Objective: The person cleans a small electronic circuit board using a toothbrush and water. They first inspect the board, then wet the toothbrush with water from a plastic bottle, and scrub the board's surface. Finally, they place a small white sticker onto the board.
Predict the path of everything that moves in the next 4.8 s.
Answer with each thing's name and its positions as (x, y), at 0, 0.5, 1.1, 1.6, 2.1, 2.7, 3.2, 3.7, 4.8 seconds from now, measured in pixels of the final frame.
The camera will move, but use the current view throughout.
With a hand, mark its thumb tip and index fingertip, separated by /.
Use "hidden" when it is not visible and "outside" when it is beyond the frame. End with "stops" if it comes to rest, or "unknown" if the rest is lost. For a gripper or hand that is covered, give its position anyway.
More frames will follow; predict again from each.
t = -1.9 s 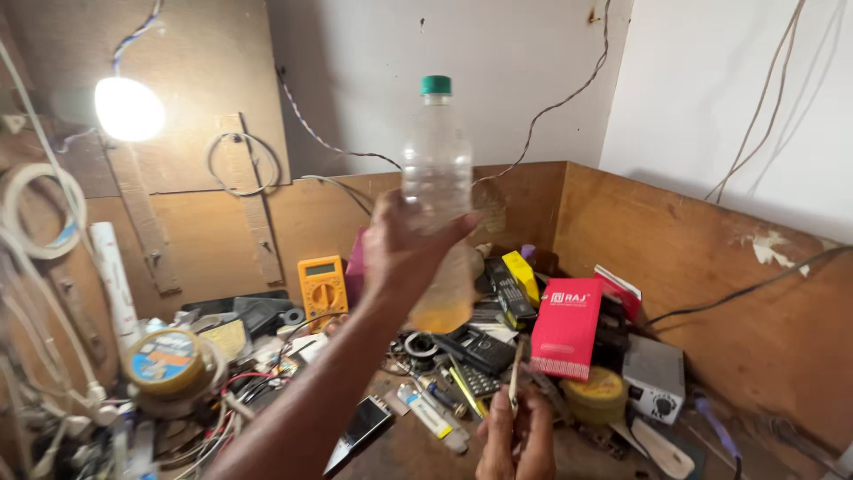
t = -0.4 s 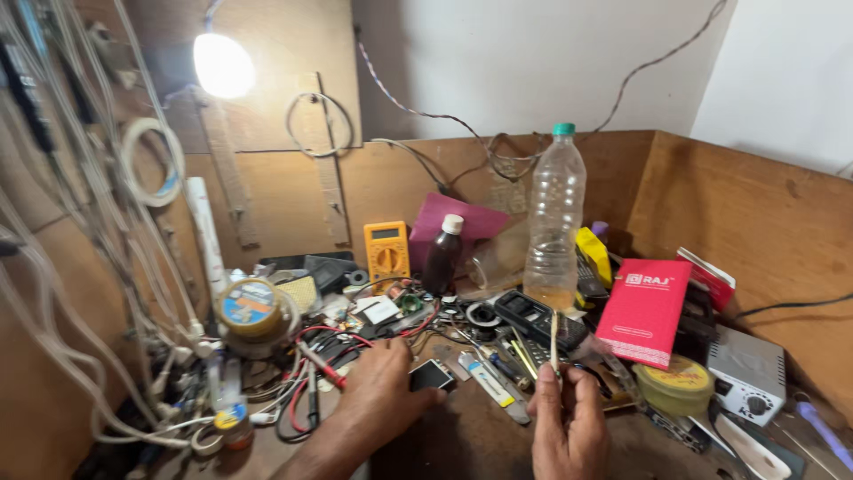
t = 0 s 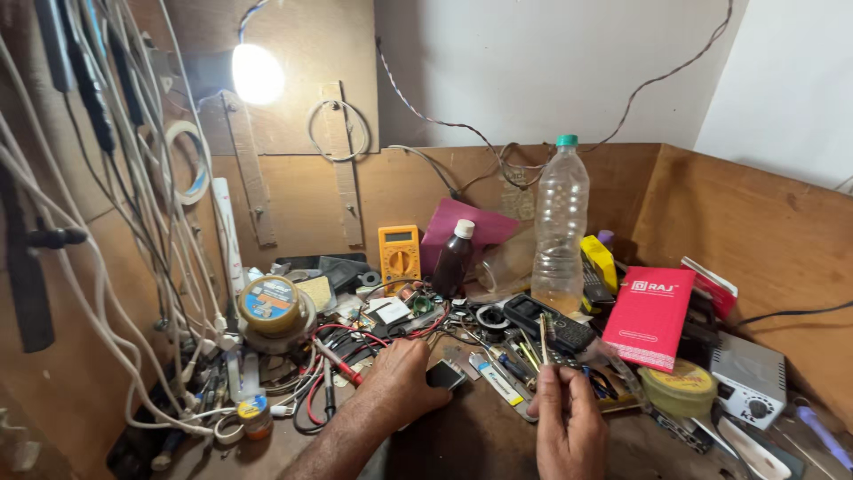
toothbrush: (545, 355) (481, 385) (443, 362) (424, 367) (448, 358) (457, 372) (457, 380) (436, 384) (430, 368)
small blue circuit board with screen: (435, 383) (419, 369) (415, 363) stops
left hand: (446, 397)/(420, 369) (401, 353)/(423, 346) (399, 352)/(415, 346) (399, 349)/(416, 345) (398, 347)/(417, 343) (392, 345)/(415, 337) (388, 345)/(413, 334) (390, 347)/(413, 336) (403, 350)/(420, 347)
right hand: (548, 373)/(541, 374) (481, 393)/(484, 373) (433, 377)/(425, 347) (432, 374)/(424, 340) (446, 381)/(440, 350) (454, 389)/(448, 360) (456, 400)/(447, 366) (449, 397)/(438, 359) (439, 379)/(435, 347)

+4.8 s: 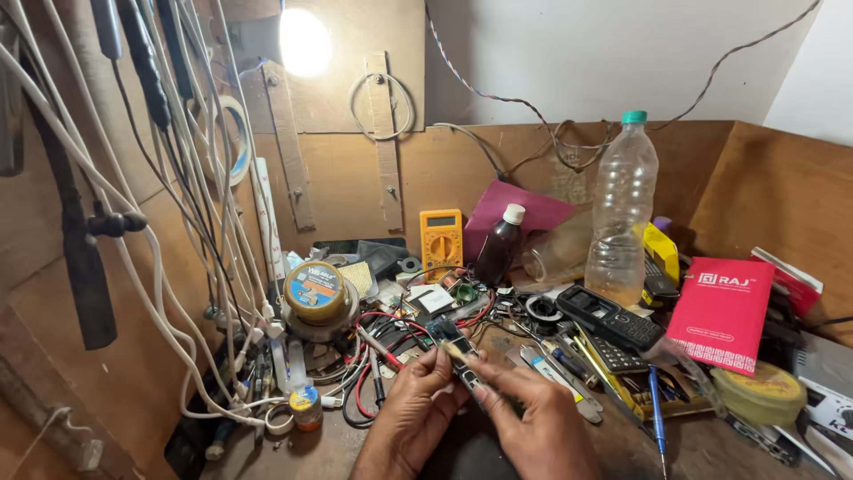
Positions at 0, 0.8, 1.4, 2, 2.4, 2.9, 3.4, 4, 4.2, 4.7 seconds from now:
toothbrush: (478, 371) (494, 366) (500, 369) (489, 382) (497, 376) (490, 388) (467, 374) (473, 370) (480, 371) (505, 382)
left hand: (447, 350)/(465, 347) (449, 349)/(467, 346) (446, 349)/(467, 346) (442, 344)/(462, 339) (449, 343)/(470, 342) (446, 344)/(473, 337) (442, 341)/(471, 336) (442, 340)/(464, 332) (442, 339)/(465, 331) (428, 339)/(447, 329)
right hand: (489, 383)/(484, 348) (485, 380)/(485, 355) (497, 388)/(497, 361) (500, 396)/(496, 363) (499, 392)/(497, 363) (486, 396)/(483, 364) (481, 384)/(480, 354) (479, 380)/(471, 345) (487, 386)/(479, 354) (499, 409)/(493, 372)

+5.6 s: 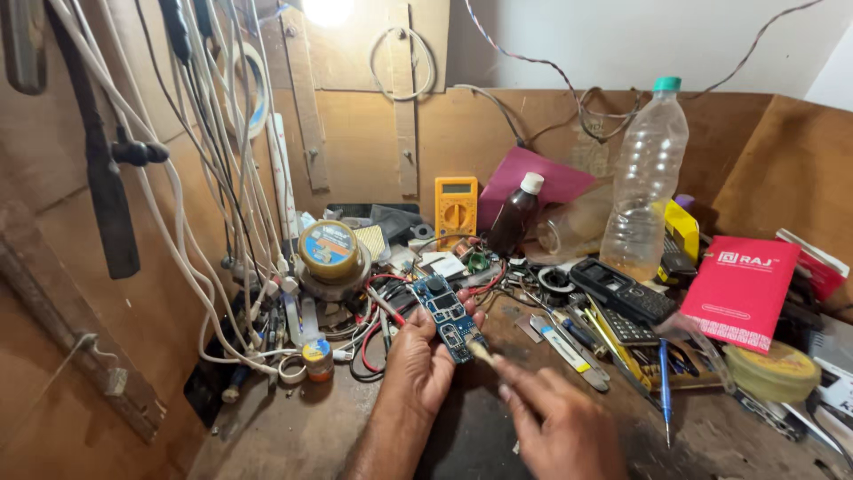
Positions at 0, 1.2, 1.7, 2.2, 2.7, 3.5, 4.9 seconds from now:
toothbrush: (503, 369) (505, 364) (489, 372) (488, 358) (508, 339) (502, 348) (529, 340)
small blue circuit board with screen: (449, 317) (451, 317) (451, 321) (458, 331) (472, 335) (481, 345) (489, 347)
left hand: (423, 305)/(449, 292) (431, 307)/(447, 294) (428, 310)/(447, 296) (443, 312)/(463, 302) (451, 311)/(473, 304) (481, 348)/(491, 322) (480, 355)/(497, 325)
right hand: (508, 395)/(504, 356) (497, 395)/(498, 356) (494, 395)/(491, 354) (498, 370)/(492, 326) (497, 362)/(496, 331) (499, 365)/(493, 335) (518, 356)/(516, 328)

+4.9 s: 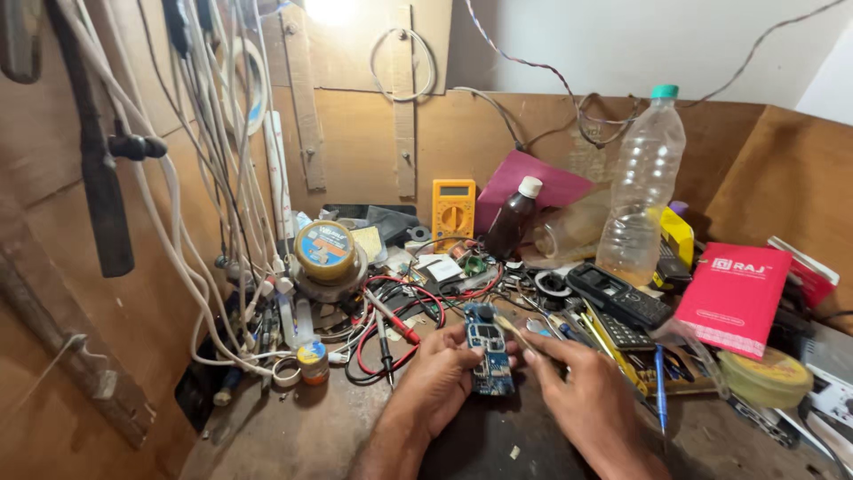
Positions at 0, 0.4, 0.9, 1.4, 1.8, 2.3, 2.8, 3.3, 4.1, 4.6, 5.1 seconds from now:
toothbrush: (529, 343) (530, 331) (519, 318) (552, 311) (529, 374) (524, 369) (522, 356) (525, 347) (501, 358) (517, 343) (558, 324)
right hand: (518, 358)/(516, 330) (527, 338)/(529, 319) (518, 326)/(515, 300) (543, 323)/(542, 301) (537, 385)/(535, 346) (530, 379)/(524, 349) (527, 378)/(522, 346) (516, 375)/(510, 338) (511, 370)/(502, 332) (510, 368)/(500, 334) (551, 340)/(558, 320)

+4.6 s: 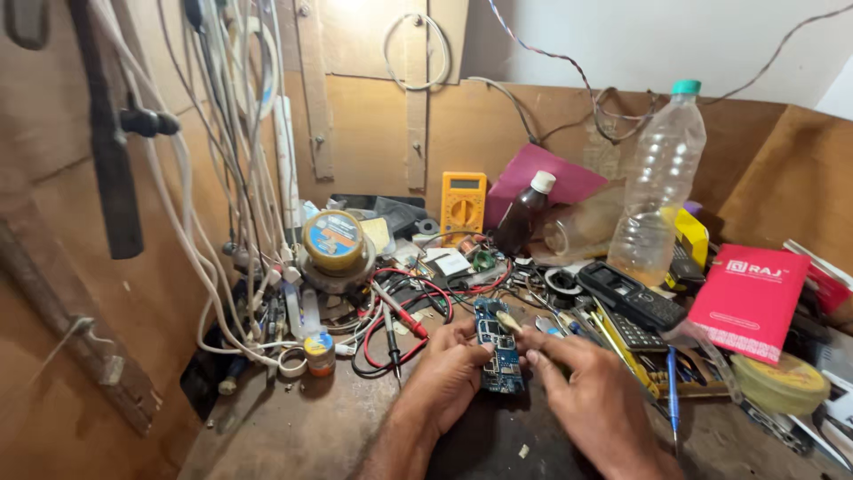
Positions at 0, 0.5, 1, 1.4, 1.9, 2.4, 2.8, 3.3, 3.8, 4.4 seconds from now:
toothbrush: (530, 340) (572, 323) (572, 318) (562, 318) (541, 349) (514, 364) (507, 352) (514, 343) (531, 340) (505, 371)
small blue circuit board with screen: (497, 345) (497, 339) (524, 364) (506, 353) (489, 346) (491, 344) (490, 340) (484, 344) (488, 340) (495, 335)
left hand: (494, 348)/(504, 321) (490, 349)/(507, 322) (514, 354)/(517, 329) (505, 392)/(470, 311) (478, 372)/(445, 305) (471, 366)/(435, 300) (471, 366)/(437, 305) (470, 365)/(436, 309) (471, 355)/(445, 306) (470, 353)/(445, 304)
right hand: (522, 366)/(514, 330) (565, 338)/(571, 318) (550, 325)/(556, 328) (536, 325)/(544, 327) (549, 355)/(549, 339) (517, 369)/(507, 336) (513, 360)/(505, 334) (511, 348)/(506, 330) (517, 354)/(512, 334) (515, 371)/(509, 349)

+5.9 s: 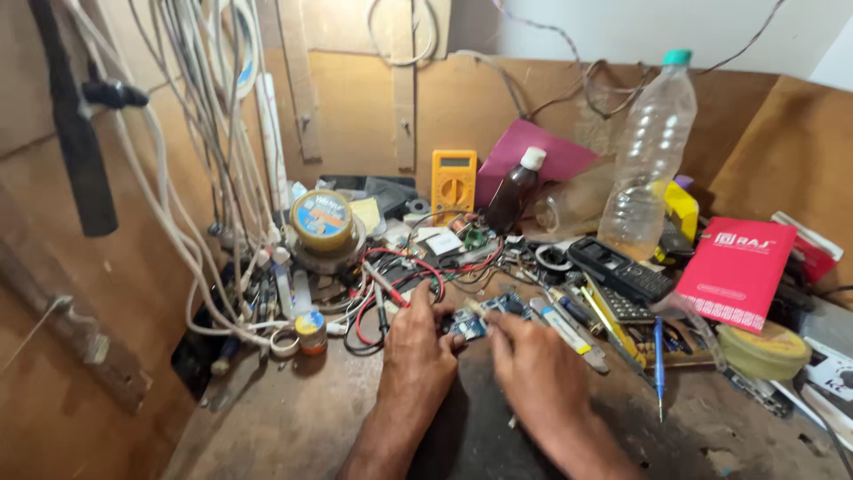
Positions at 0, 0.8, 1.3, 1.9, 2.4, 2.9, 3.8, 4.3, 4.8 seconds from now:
toothbrush: (496, 325) (481, 330) (485, 326) (508, 312) (501, 319) (509, 326) (514, 333) (509, 339) (527, 338)
left hand: (456, 339)/(429, 281) (461, 337)/(421, 279) (460, 338)/(410, 273) stops
right hand: (484, 332)/(483, 315) (477, 329)/(476, 310) (475, 331)/(474, 315) (496, 316)/(497, 305) (484, 333)/(478, 312) (491, 351)/(484, 321) (501, 358)/(493, 324) (505, 356)/(499, 321) (524, 350)/(521, 324)

